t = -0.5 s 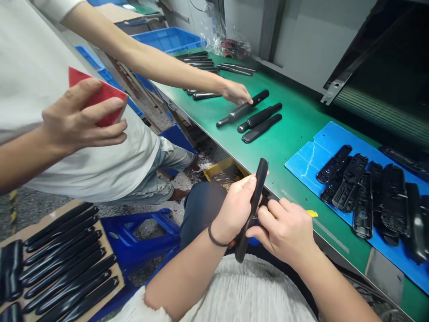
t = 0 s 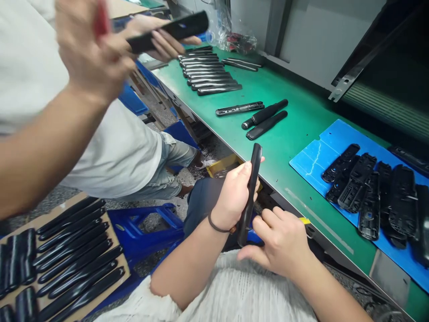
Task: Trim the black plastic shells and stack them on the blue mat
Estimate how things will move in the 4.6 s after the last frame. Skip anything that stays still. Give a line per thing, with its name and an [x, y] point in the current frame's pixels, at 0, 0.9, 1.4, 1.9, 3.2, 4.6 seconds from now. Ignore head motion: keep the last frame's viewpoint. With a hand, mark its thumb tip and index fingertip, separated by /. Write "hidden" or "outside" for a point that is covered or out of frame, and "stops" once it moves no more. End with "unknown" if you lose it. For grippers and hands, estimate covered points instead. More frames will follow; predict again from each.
black plastic shell: [250, 194] [246, 193] [235, 205] [245, 202] [259, 222] [262, 234]
yellow utility knife: [302, 221] [268, 230] [271, 213] [311, 221] [284, 214] [338, 220]
left hand: [255, 158]/[265, 158] [237, 160]/[242, 163] [241, 197]/[243, 210] [253, 208]/[250, 215] [263, 216]/[263, 221] [269, 205]/[270, 223]
right hand: [237, 251]/[262, 235] [253, 227]/[254, 228] [280, 223]/[262, 209] [249, 258]/[264, 236] [284, 217]/[282, 220] [267, 220]/[282, 220]

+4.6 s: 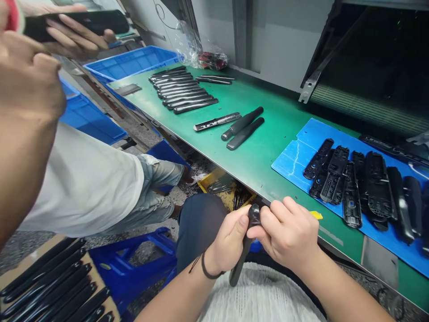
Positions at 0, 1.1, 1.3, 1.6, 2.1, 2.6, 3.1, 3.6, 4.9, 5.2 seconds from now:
black plastic shell: [245, 244] [241, 224] [235, 219] [230, 208] [220, 203] [214, 203] [224, 201] [221, 216] [238, 228] [241, 221]
yellow utility knife: [314, 216] [298, 223] [293, 226] [290, 230] [294, 238] [260, 220] [257, 234] [260, 230] [308, 227] [263, 225]
left hand: [248, 213]/[254, 231] [241, 177]/[247, 205] [237, 171]/[242, 197] [225, 161]/[234, 185] [200, 170]/[212, 179] [192, 171]/[203, 181] [205, 171]/[215, 178] [234, 212]/[227, 223] [240, 201]/[233, 223] [240, 198]/[235, 222]
right hand: [247, 229]/[266, 225] [237, 250]/[258, 240] [234, 256]/[256, 245] [228, 272]/[252, 252] [238, 249]/[252, 246] [259, 221]/[255, 207] [241, 230]/[240, 230] [261, 233]/[250, 228] [243, 243]/[264, 240] [251, 232]/[260, 223]

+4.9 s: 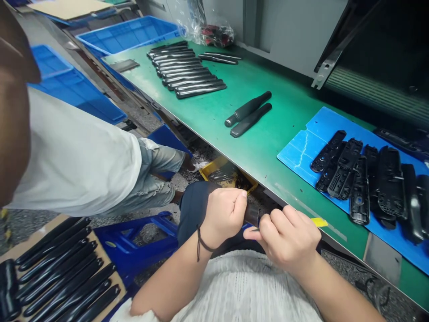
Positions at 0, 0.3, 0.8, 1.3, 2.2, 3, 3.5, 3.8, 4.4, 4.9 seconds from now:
black plastic shell: [241, 219] [246, 211] [251, 210] [243, 235] [244, 232] [260, 133] [249, 118] [243, 118] stops
black plastic shell: [404, 145] [404, 145] [404, 145] [404, 145] [404, 145] [404, 145] outside outside [243, 227] [194, 210]
yellow utility knife: [316, 223] [267, 218] [320, 208] [286, 213] [332, 199] outside outside outside [257, 252] [219, 214]
left hand: [244, 192]/[235, 213] [243, 188]/[237, 212] [248, 189]/[238, 210] [258, 205]/[262, 227] [260, 209]/[257, 229] [281, 133]/[271, 128] [278, 101]/[268, 103] [335, 160]/[333, 154] [234, 206]/[256, 204] [150, 188]/[170, 181]
right hand: [246, 234]/[267, 233] [255, 224]/[264, 215] [250, 220]/[272, 220] [277, 208]/[278, 216] [266, 211]/[287, 218] outside [422, 156]/outside outside [235, 238]/[232, 243] [218, 213]/[216, 189]

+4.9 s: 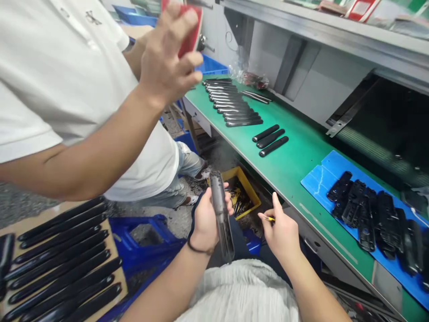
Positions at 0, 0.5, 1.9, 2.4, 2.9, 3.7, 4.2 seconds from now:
black plastic shell: [222, 216] [230, 216] [248, 207] [258, 215] [271, 224] [270, 216] [271, 216]
yellow utility knife: [269, 218] [263, 267] [268, 201] [325, 196] [321, 202] [311, 210] [312, 212]
left hand: [213, 189]/[228, 186] [219, 185]/[233, 182] [255, 185]/[250, 187] unknown
right hand: [265, 219]/[271, 198] [249, 261]/[239, 262] [267, 205]/[265, 202] [274, 211]/[288, 204] [273, 214]/[284, 211] [266, 230]/[277, 224] [269, 231]/[280, 228]

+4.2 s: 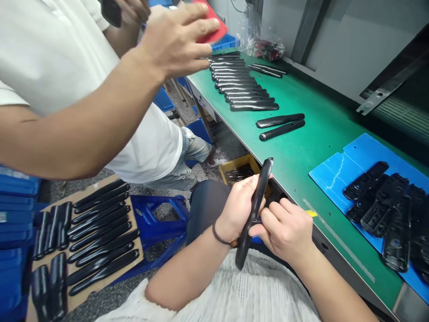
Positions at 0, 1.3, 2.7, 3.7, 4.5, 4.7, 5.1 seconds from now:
black plastic shell: [255, 213] [233, 189] [256, 217] [258, 231] [262, 232] [261, 228] [262, 221]
yellow utility knife: [310, 214] [261, 213] [317, 219] [289, 210] [331, 217] [320, 218] [314, 224]
left hand: [261, 173]/[272, 178] [224, 163]/[234, 164] [262, 201]/[255, 217] [264, 202]/[264, 226] [268, 199]/[266, 222] [268, 191]/[266, 215] [263, 184]/[266, 209]
right hand: [247, 231]/[268, 227] [260, 217]/[257, 215] [254, 236]/[274, 236] [280, 213]/[283, 208] [268, 213]/[283, 219] [261, 222]/[275, 221] [258, 230]/[272, 228]

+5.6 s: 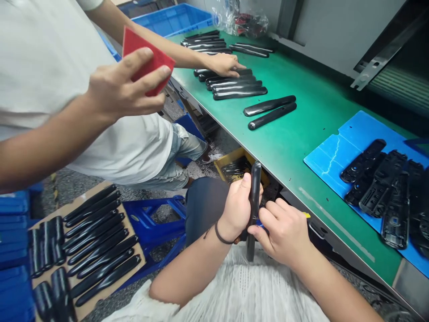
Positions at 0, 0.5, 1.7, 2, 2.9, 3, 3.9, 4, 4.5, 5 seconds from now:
black plastic shell: [253, 211] [242, 194] [253, 154] [272, 140] [263, 109] stops
black plastic shell: hidden hidden [416, 167] [416, 167] [327, 192] [305, 197] [235, 223] [218, 219] [218, 203] [240, 222]
yellow utility knife: [305, 216] [293, 219] [301, 241] outside [343, 230] [332, 226] [289, 197] [284, 211] [272, 216] [281, 213]
left hand: [249, 169]/[255, 196] [234, 150]/[239, 177] [277, 133]/[264, 125] [296, 131]/[288, 128] [351, 178]/[355, 181] [320, 185]/[328, 188] [238, 197]/[260, 199] [227, 188]/[245, 180] [210, 176]/[235, 176] [243, 174]/[257, 173]
right hand: [247, 229]/[264, 227] [233, 253]/[255, 238] [278, 242]/[279, 237] [428, 188]/[425, 179] [345, 211]/[325, 212] [327, 212]/[314, 214] [276, 184]/[271, 187] [275, 193]/[265, 182] [260, 208]/[256, 206] [288, 212]/[274, 215]

